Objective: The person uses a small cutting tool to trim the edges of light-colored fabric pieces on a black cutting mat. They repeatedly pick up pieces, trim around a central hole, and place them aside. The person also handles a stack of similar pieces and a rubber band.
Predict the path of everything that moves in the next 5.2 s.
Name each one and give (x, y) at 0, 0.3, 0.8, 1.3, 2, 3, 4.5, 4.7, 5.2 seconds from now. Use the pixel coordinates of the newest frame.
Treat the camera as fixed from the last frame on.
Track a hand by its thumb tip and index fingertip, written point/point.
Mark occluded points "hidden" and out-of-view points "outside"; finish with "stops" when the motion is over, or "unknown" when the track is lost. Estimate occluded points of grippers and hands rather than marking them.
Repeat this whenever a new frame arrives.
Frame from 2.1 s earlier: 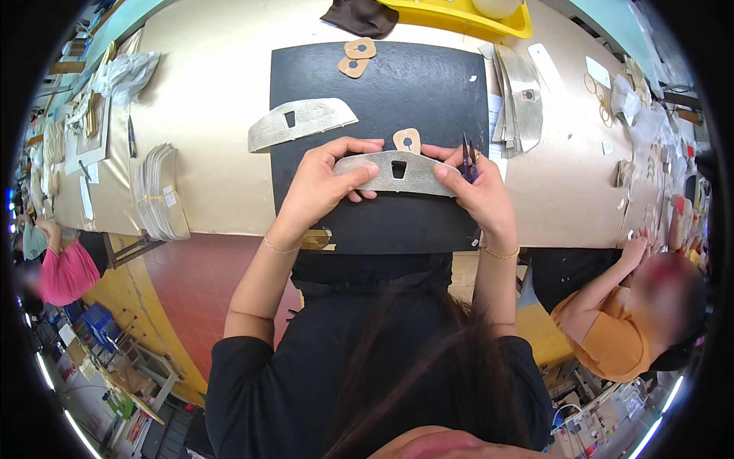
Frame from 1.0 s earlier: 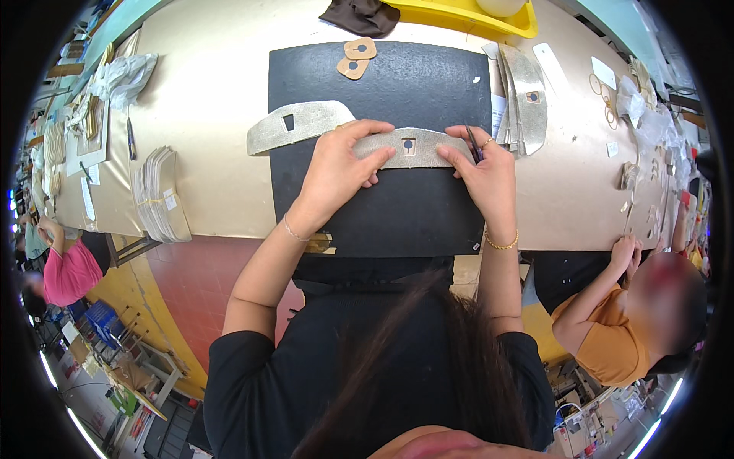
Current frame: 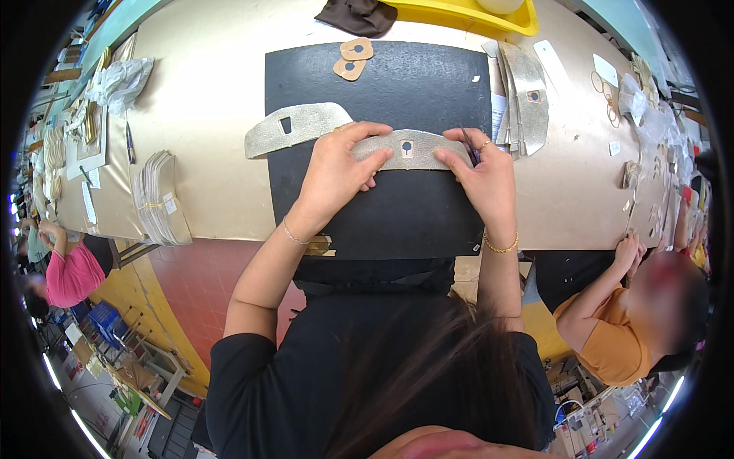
curved metallic fabric piece with hole: (407, 150) (407, 150) (409, 150) (416, 149) (424, 148) (532, 104) stops
curved metallic fabric piece with hole: (291, 125) (291, 125) (291, 125) (291, 125) (291, 125) (297, 118) (376, 181) stops
curved metallic fabric piece with hole: hidden hidden hidden hidden hidden (320, 124) (290, 148) stops
purple thread snips: (471, 148) (470, 151) (467, 150) (467, 150) (475, 141) (471, 163) (428, 187) (425, 182) (422, 184)
left hand: (391, 153)/(389, 134) (391, 152)/(389, 134) (389, 150)/(388, 133) (385, 166)/(407, 149) (394, 178)/(408, 150) (284, 134)/(283, 128) (374, 200)/(379, 143) (379, 192)/(383, 137) (377, 199)/(383, 143)
right hand: (438, 152)/(450, 135) (439, 151)/(450, 135) (438, 148)/(449, 134) (439, 147)/(448, 134) (452, 139)/(461, 142) (445, 143)/(449, 145) (409, 198)/(424, 168) (406, 200)/(422, 170) (403, 200)/(419, 177)

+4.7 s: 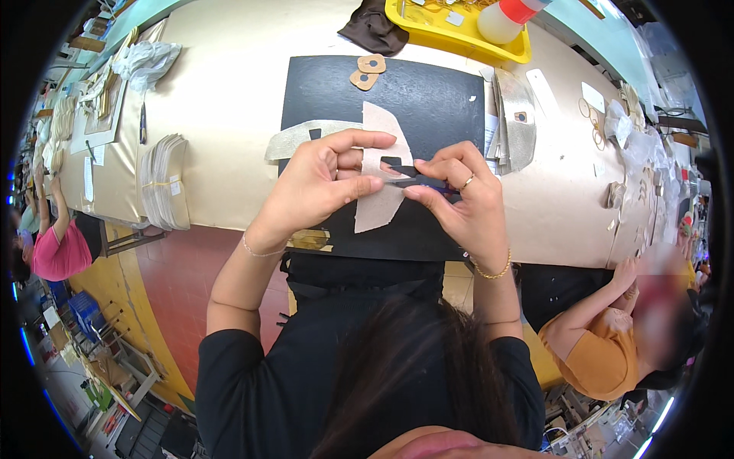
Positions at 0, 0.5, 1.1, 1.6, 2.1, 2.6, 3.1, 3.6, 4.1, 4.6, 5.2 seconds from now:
curved metallic fabric piece with hole: (384, 166) (384, 169) (383, 167) (387, 166) (391, 162) (391, 135) (392, 132) (393, 137) (391, 159) (391, 172) (396, 177)
purple thread snips: (424, 180) (422, 181) (422, 177) (425, 176) (428, 166) (435, 165) (430, 157) (430, 156) (440, 171) (432, 176) (432, 176)
left hand: (384, 183)/(390, 138) (381, 190)/(389, 144) (381, 189)/(390, 146) (382, 188)/(392, 145) (386, 180)/(394, 139) (393, 166)/(385, 119) (393, 173)/(380, 126) (394, 175)/(386, 131) (380, 186)/(388, 140) (378, 199)/(395, 148) (381, 196)/(411, 153)
right hand: (407, 195)/(422, 169) (404, 195)/(419, 175) (406, 189)/(422, 172) (408, 185)/(424, 171) (419, 173)/(435, 161) (409, 167)/(433, 155) (411, 165)/(428, 157) (410, 167)/(432, 155) (422, 186)/(443, 167) (424, 193)/(442, 176) (427, 189)/(443, 178)

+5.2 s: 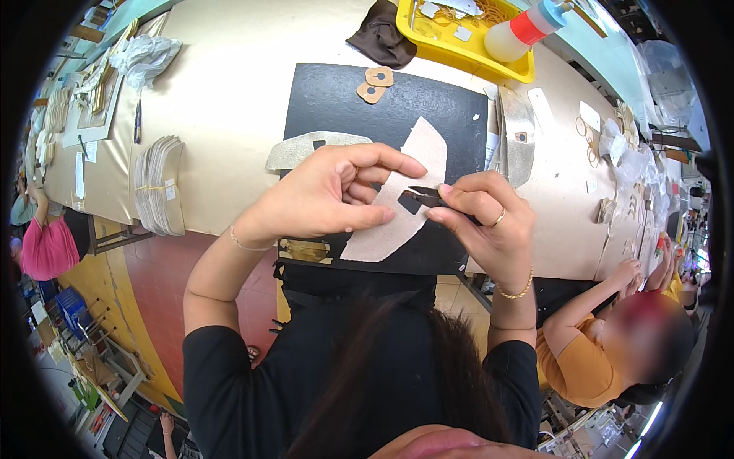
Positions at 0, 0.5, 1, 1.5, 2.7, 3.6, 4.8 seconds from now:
curved metallic fabric piece with hole: (405, 199) (406, 203) (404, 210) (397, 226) (390, 233) (414, 187) (397, 249)
purple thread snips: (437, 197) (438, 200) (446, 210) (440, 213) (460, 237) (445, 207) (432, 255)
tan patch with keyhole: (370, 92) (370, 92) (370, 92) (370, 92) (370, 92) (405, 133) (423, 175)
left hand: (387, 215)/(418, 173) (390, 219)/(420, 178) (385, 216)/(416, 172) (391, 205)/(420, 188) (396, 145)/(397, 148) (403, 127)/(405, 118) (377, 257)/(381, 241)
right hand: (432, 209)/(449, 200) (432, 212)/(448, 203) (440, 225)/(459, 208) (433, 227)/(446, 202) (449, 227)/(436, 209) (445, 214)/(441, 196) (431, 261)/(422, 245)

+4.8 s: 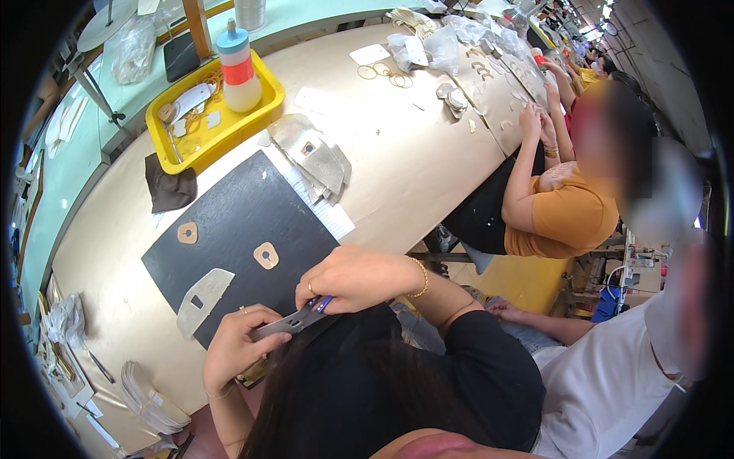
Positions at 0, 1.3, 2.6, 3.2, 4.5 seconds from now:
curved metallic fabric piece with hole: (295, 322) (339, 314) (336, 299) (327, 294) (344, 302)
purple thread snips: (320, 304) (297, 213) (296, 213) (297, 198) (301, 226)
tan patch with keyhole: (266, 256) (266, 256) (276, 245) (280, 234) (288, 249)
left hand: (289, 339)/(285, 325) (339, 322)/(353, 310) (340, 311)/(352, 293) (341, 302)/(352, 284) (340, 317)/(354, 298)
right hand: (324, 309)/(307, 305) (281, 227)/(284, 208) (283, 225)/(291, 215) (285, 214)/(299, 211) (291, 239)/(283, 231)

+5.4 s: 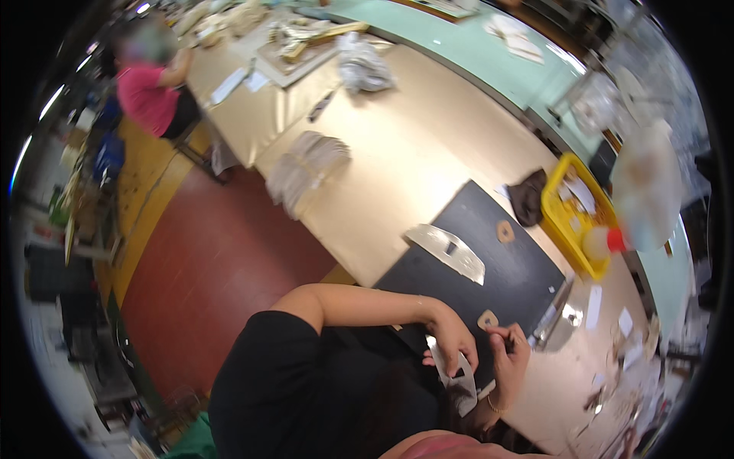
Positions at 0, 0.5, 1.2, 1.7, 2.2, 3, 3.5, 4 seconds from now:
curved metallic fabric piece with hole: (455, 376) (442, 333) (440, 337) (441, 338) (441, 337) (441, 337) (441, 333) (439, 329)
purple thread snips: (508, 342) (467, 342) (463, 334) (464, 334) (466, 334) (465, 333) hidden hidden
left hand: (447, 377)/(460, 380) (439, 334)/(433, 333) unknown
right hand: (489, 334)/(490, 328) (447, 355)/(457, 330) (453, 345)/(459, 334) (453, 343)/(459, 334) (454, 340)/(459, 335) (454, 340)/(459, 335) (452, 332)/(461, 326) (453, 331)/(459, 323)

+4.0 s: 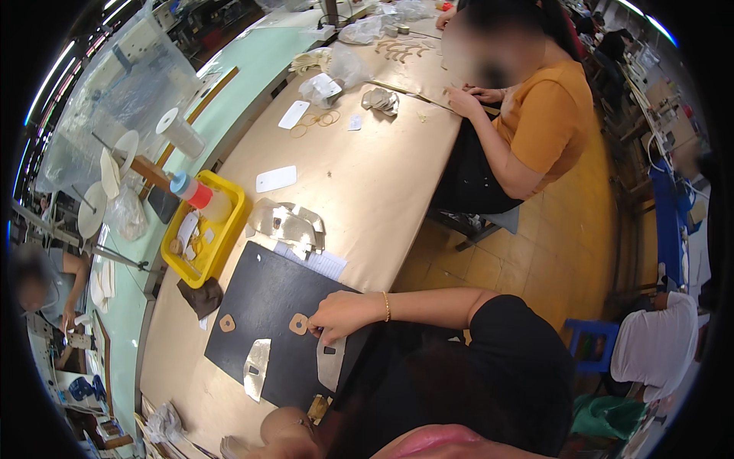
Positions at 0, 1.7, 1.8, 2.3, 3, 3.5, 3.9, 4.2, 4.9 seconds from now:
curved metallic fabric piece with hole: (330, 353) (332, 357) (331, 354) (344, 336) (345, 336) (344, 338) (343, 338) (345, 337) (331, 349)
left hand: outside (364, 441)/(371, 412) (365, 440)/(372, 404) (408, 428)/(390, 388) (402, 426)/(396, 390) (401, 428)/(394, 393) (399, 434)/(397, 404) (399, 433)/(391, 402) (327, 370)/(307, 357)
right hand: (328, 342)/(322, 333) (327, 346)/(325, 337) (328, 341)/(325, 332) (338, 322)/(337, 312) (338, 322)/(340, 311) (337, 322)/(338, 313) (338, 323)/(337, 313) (339, 322)/(337, 313) (341, 330)/(335, 320)

